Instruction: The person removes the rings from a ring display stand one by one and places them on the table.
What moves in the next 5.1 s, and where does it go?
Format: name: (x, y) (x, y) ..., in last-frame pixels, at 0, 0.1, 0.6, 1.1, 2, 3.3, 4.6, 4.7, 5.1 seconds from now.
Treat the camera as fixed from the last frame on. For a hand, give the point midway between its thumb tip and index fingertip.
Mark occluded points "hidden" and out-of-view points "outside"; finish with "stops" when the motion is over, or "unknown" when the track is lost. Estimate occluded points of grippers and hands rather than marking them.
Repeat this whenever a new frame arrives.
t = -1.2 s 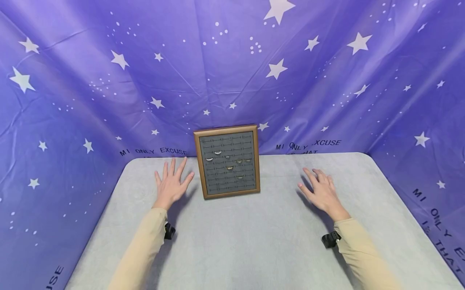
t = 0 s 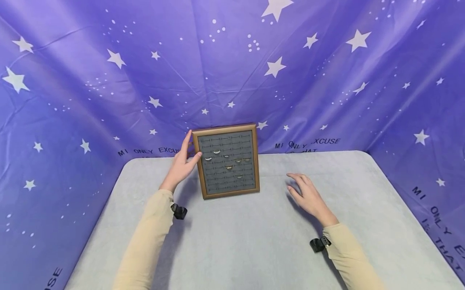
silver ring: (217, 152) (217, 152) (217, 152) (217, 152) (217, 152) (216, 154) (233, 165) (235, 166) (243, 171)
right hand: (292, 181) (292, 181) (282, 180) (264, 171) (228, 158) (219, 155) (237, 165) (238, 167) (246, 172)

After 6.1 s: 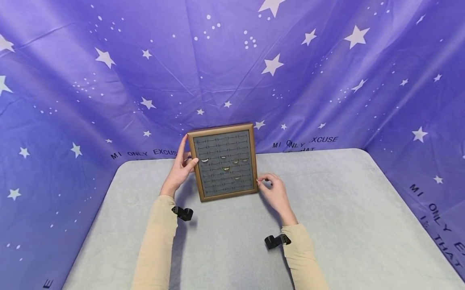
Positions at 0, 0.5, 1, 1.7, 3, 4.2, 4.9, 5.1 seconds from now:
silver ring: (257, 180) (264, 184) (275, 186) (280, 184) hidden (281, 185) stops
right hand: (262, 182) (269, 186) (280, 186) (285, 186) (275, 174) (235, 173) (218, 168) (213, 165)

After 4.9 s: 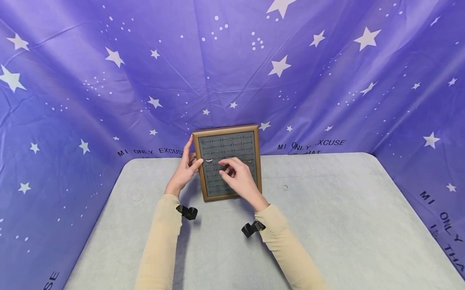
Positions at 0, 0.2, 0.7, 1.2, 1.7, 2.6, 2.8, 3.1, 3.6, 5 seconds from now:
silver ring: (209, 161) (209, 161) (208, 161) (208, 162) (208, 163) (223, 165) (226, 167) (230, 170) (240, 179) (279, 181)
right hand: (222, 168) (217, 165) (212, 162) (211, 163) (213, 164) (226, 167) (230, 169) (235, 174) (244, 182) (282, 183)

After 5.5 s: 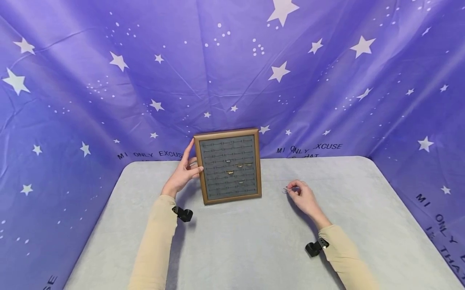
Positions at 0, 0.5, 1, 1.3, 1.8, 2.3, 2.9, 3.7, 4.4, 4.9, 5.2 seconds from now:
silver ring: (286, 188) (293, 190) stops
right hand: (292, 190) (299, 192) (302, 194) (301, 193) (302, 191) (288, 190) (273, 186) (262, 177) (252, 169) (240, 163) (234, 163)

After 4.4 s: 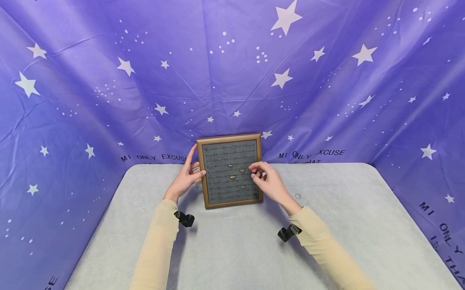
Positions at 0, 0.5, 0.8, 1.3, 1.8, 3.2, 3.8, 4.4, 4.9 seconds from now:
thin silver ring: (230, 166) (230, 166) (230, 166) (230, 167) (231, 168) (242, 176) (249, 178) (258, 182) (266, 183)
right hand: (254, 173) (243, 167) (236, 167) (232, 168) (233, 169) (245, 177) (253, 179) (261, 182) (270, 185)

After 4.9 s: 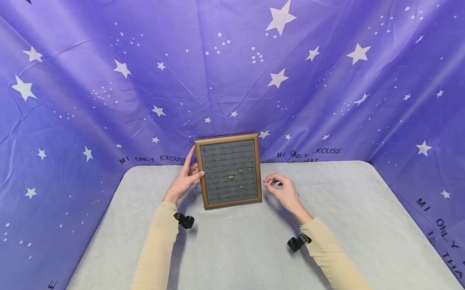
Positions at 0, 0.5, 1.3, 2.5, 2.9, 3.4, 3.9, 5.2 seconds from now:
thin silver ring: (264, 183) (274, 187) (286, 191) (300, 192) (303, 193) stops
right hand: (268, 184) (278, 188) (293, 193) (307, 193) (308, 193) (310, 195) (314, 194) (278, 185)

